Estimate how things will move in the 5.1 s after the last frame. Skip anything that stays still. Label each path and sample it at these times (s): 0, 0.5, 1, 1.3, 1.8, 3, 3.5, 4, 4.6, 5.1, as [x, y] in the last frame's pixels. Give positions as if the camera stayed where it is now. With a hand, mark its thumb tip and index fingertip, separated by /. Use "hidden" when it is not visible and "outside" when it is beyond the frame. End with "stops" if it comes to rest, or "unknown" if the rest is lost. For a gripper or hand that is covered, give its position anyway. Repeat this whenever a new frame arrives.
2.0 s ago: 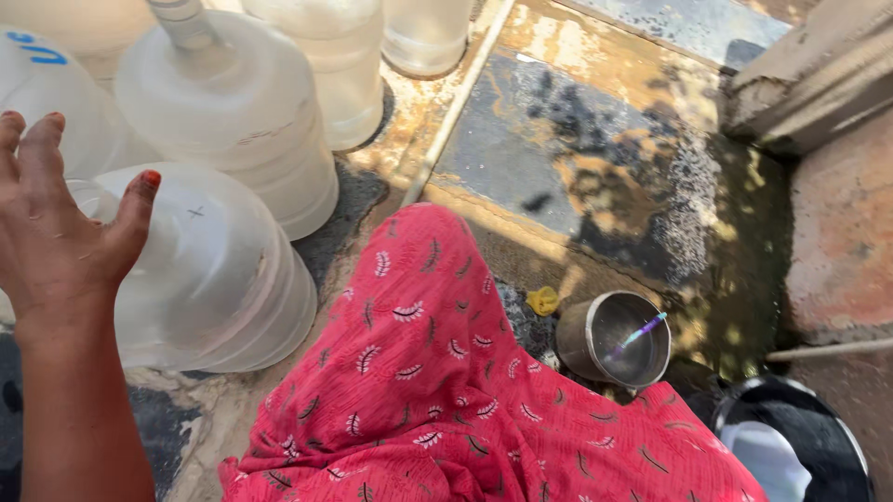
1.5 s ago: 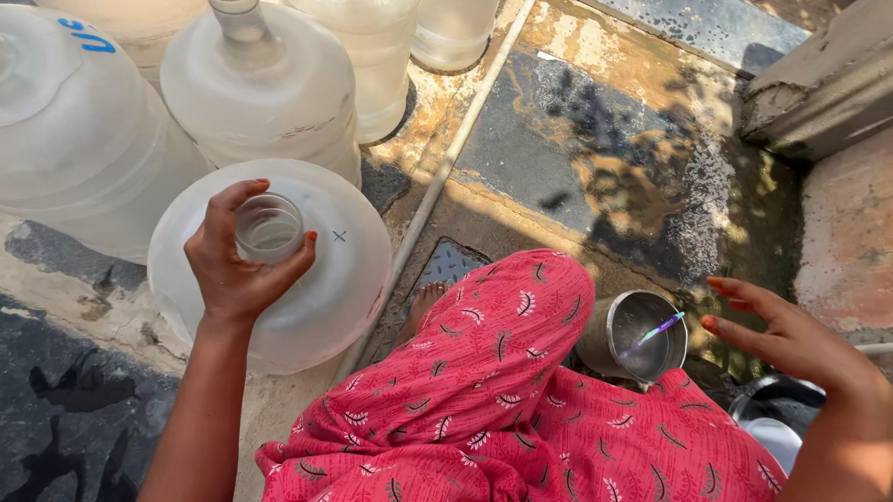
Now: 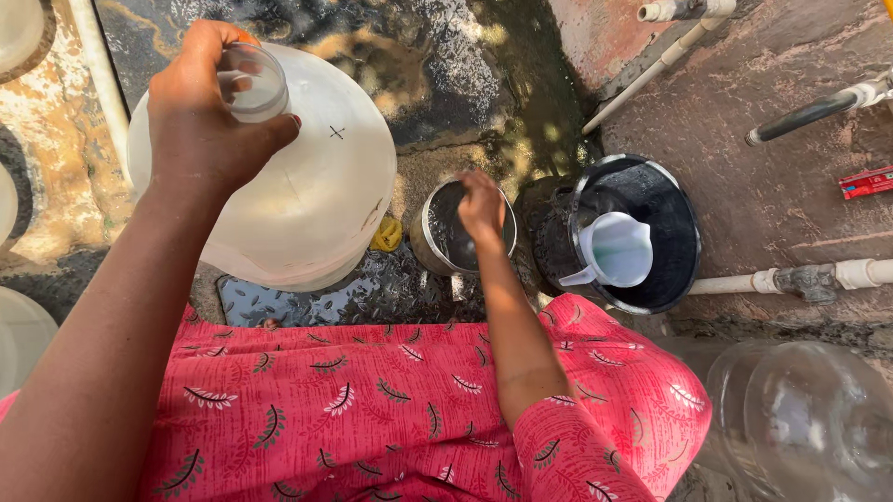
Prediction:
large translucent water jug marked with an X: [268, 160] [270, 168] [270, 150] [274, 147] [281, 135] [308, 178] [343, 191] [359, 203] [398, 207] [396, 203]
handful of dark gravel: hidden hidden hidden hidden hidden [471, 222] [531, 204] [582, 183] [577, 157] [574, 160]
left hand: [291, 121]/[243, 54] [299, 111]/[249, 39] [296, 105]/[245, 30] [298, 103]/[249, 31] [302, 109]/[263, 22] [405, 165]/[388, 93] [477, 204]/[487, 145] [508, 221]/[517, 170] [532, 207]/[533, 164] [538, 214]/[534, 170]
right hand: [479, 197]/[468, 169] [473, 217]/[463, 209] [467, 142]/[454, 130] [450, 178]/[446, 186] [455, 232]/[460, 232] [485, 210]/[475, 201] [554, 191]/[547, 174] [621, 174]/[616, 152] [611, 148]/[599, 126] [623, 141]/[588, 138]

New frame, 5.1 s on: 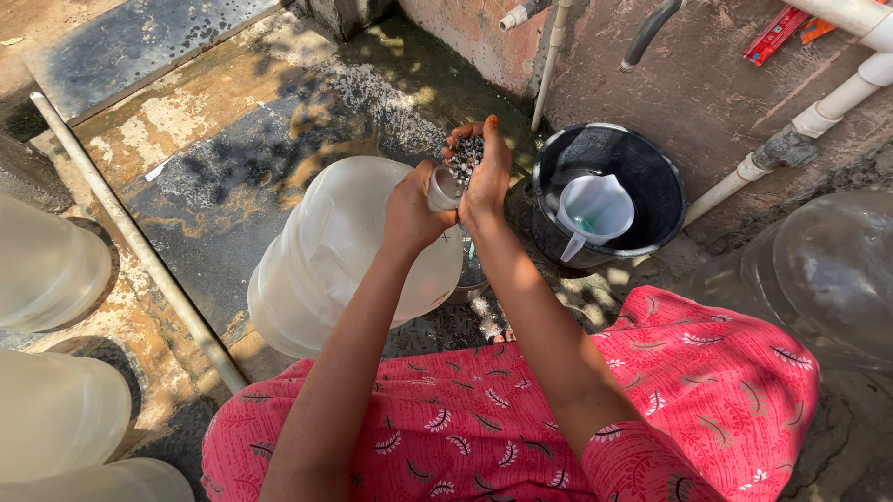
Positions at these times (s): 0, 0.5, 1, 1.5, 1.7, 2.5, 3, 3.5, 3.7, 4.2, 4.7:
large translucent water jug marked with an X: [353, 251] [354, 250] [337, 241] [312, 229] [307, 228] [306, 242] [311, 248] [319, 259] [334, 262] [342, 265] [345, 266]
handful of dark gravel: hidden hidden hidden hidden hidden [445, 245] [469, 234] [468, 188] [433, 155] [379, 141] [360, 158]
left hand: [464, 207]/[443, 178] [469, 207]/[445, 174] [357, 209]/[327, 169] [321, 215]/[289, 185] [320, 216]/[285, 186] [315, 208]/[271, 172] [318, 207]/[277, 173] [333, 195]/[288, 176] [358, 196]/[316, 174] [388, 187]/[347, 169] [391, 196]/[345, 170]
right hand: [490, 125]/[465, 136] [477, 128]/[451, 127] [461, 170]/[455, 182] [428, 259]/[439, 253] [429, 270]/[438, 268] [451, 223]/[439, 233] [472, 219]/[466, 217] [479, 171]/[470, 163] [446, 136]/[435, 126] [393, 100]/[374, 110] [364, 114]/[345, 136]

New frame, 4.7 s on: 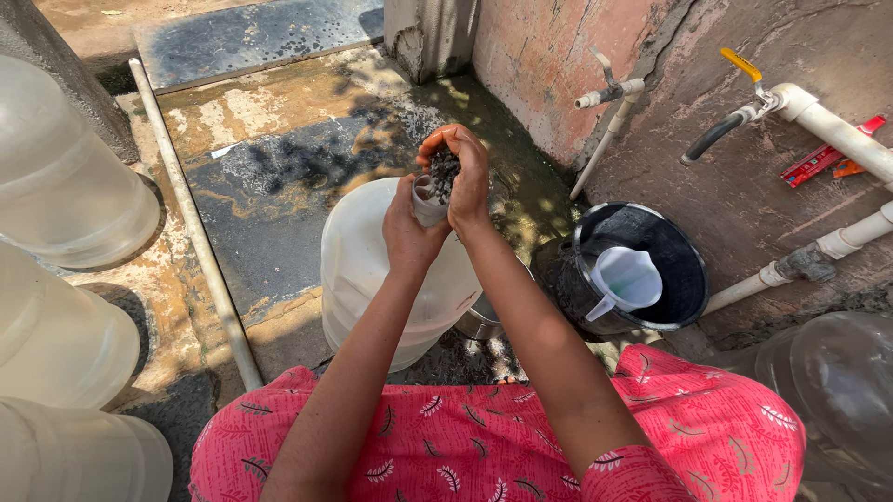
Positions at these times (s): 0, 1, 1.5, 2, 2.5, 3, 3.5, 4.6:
large translucent water jug marked with an X: [398, 265] [386, 251] [379, 224] [369, 235] [360, 283] [369, 294] [367, 281] [367, 269]
purple and teal toothbrush: [500, 279] [500, 279] [500, 279] [496, 282] [491, 209] [417, 203] [410, 172] [411, 175]
handful of dark gravel: [442, 172] [516, 201] hidden hidden hidden hidden hidden hidden
left hand: [456, 212]/[422, 180] [422, 216]/[394, 181] [393, 212]/[367, 181] [390, 212]/[363, 180] [385, 225]/[346, 188] [406, 248]/[383, 210] [405, 231]/[392, 203] [411, 239]/[402, 207]
right hand: [457, 135]/[435, 149] [534, 186]/[506, 192] [480, 294]/[478, 291] [511, 296]/[507, 288] [510, 208]/[504, 201] [432, 201]/[426, 187] [420, 142]/[416, 148] [414, 148]/[412, 155]

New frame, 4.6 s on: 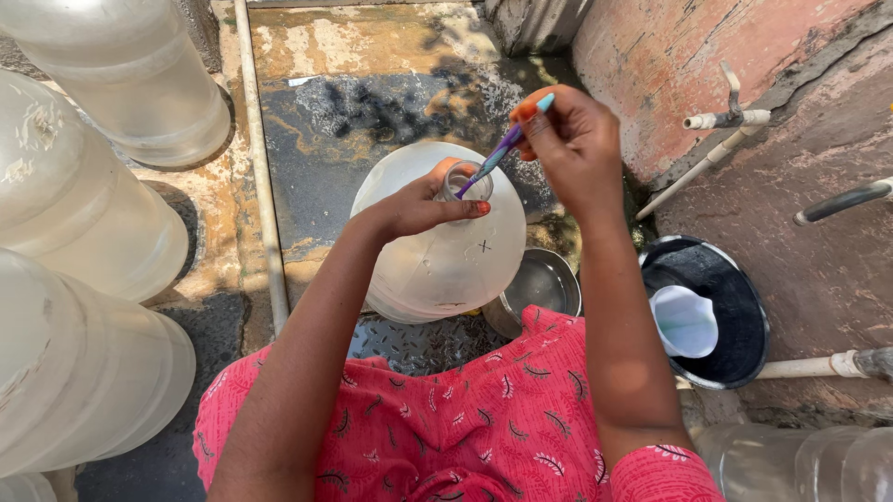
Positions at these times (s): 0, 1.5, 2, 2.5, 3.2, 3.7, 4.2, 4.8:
large translucent water jug marked with an X: [435, 233] [433, 236] [433, 236] [433, 236] [433, 236] [455, 239] stops
purple and teal toothbrush: [502, 146] [463, 151] [458, 140] [438, 127] [438, 128] [487, 160] [546, 152] [519, 166]
left hand: [482, 214]/[477, 179] [468, 182]/[478, 184] [463, 170]/[478, 169] [443, 159]/[459, 160] [446, 159]/[461, 162] [492, 194]/[499, 182] [494, 228]/[501, 183] [483, 231]/[501, 181]
right hand: [518, 117]/[513, 124] [504, 159]/[516, 130] [453, 198]/[476, 125] [456, 211]/[486, 133] [529, 167]/[584, 96] [488, 142]/[480, 146] [565, 110]/[551, 128] [541, 139]/[533, 151]

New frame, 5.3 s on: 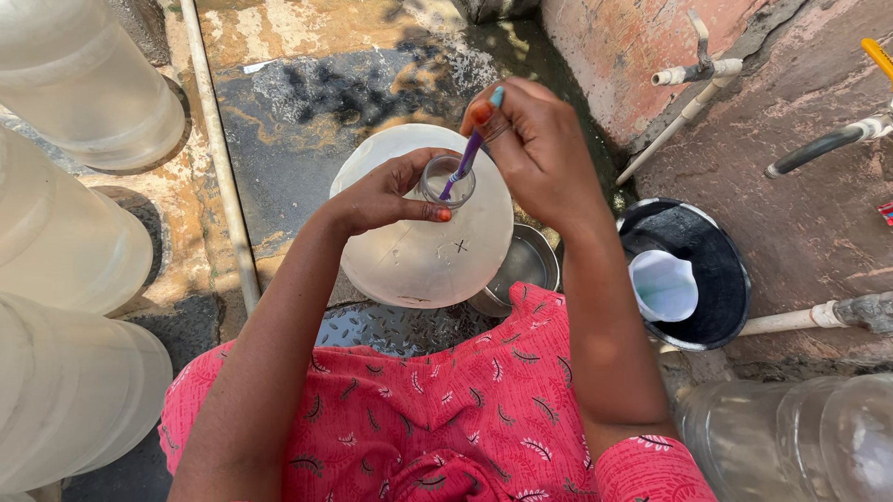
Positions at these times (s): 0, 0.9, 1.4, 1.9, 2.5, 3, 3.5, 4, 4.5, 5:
purple and teal toothbrush: [470, 148] [449, 175] [445, 179] [437, 156] [428, 183] [445, 157] [446, 156] [448, 153] [450, 168] [443, 168]
left hand: [447, 219]/[464, 166] [439, 220]/[458, 161] [444, 221]/[462, 168] [450, 211]/[439, 147] [422, 244]/[427, 147] [416, 238]/[425, 150] [416, 238]/[425, 154] [438, 231]/[421, 154] [443, 232]/[430, 172] [443, 231]/[429, 165]
right hand: [479, 115]/[476, 127] [445, 133]/[444, 145] [450, 131]/[453, 147] [441, 131]/[452, 156] [424, 144]/[437, 155] [445, 129]/[453, 138] [451, 128]/[457, 134] [452, 124]/[456, 131] [455, 137]/[454, 144] [445, 145]/[451, 149]

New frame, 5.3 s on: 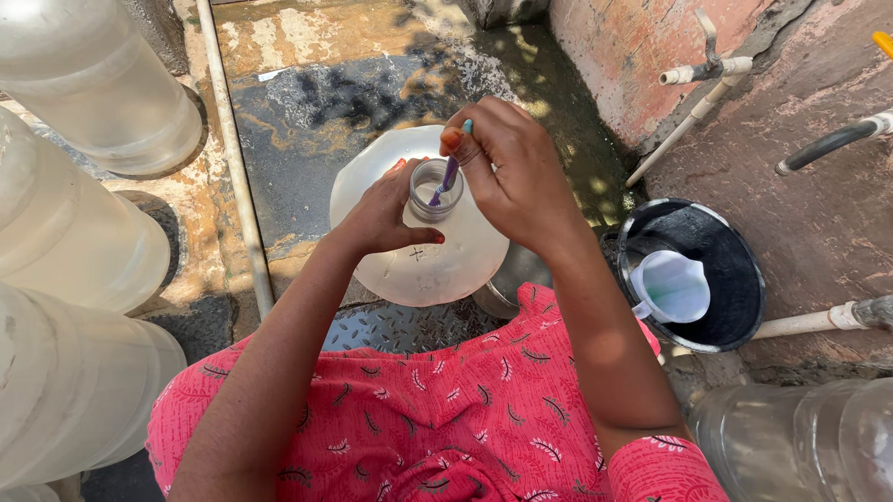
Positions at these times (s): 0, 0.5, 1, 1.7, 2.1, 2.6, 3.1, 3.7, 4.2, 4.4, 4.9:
large translucent water jug marked with an X: [420, 216] [419, 216] [418, 215] [407, 213] [401, 216] [404, 217] [402, 216] [402, 214] [404, 215] [405, 217] [397, 213]
purple and teal toothbrush: [451, 167] [455, 166] [449, 171] [440, 164] [429, 191] [434, 179] [424, 178] [428, 181] [426, 193] [451, 179] [418, 179]
left hand: [441, 242]/[430, 162] [439, 242]/[434, 159] [438, 238]/[438, 163] [429, 231]/[432, 165] [409, 234]/[426, 162] [407, 228]/[429, 174] [407, 225]/[429, 175] [420, 228]/[432, 166] [411, 226]/[433, 169] [410, 228]/[434, 175] [427, 216]/[420, 156]
right hand: [453, 143]/[459, 150] [459, 140]/[464, 148] [456, 157]/[454, 149] [448, 136]/[441, 141] [430, 165]/[431, 158] [439, 157]/[445, 157] [427, 152]/[435, 153] [422, 146]/[427, 150] [417, 163]/[419, 157] [454, 166]/[464, 163] [419, 161]/[422, 163]

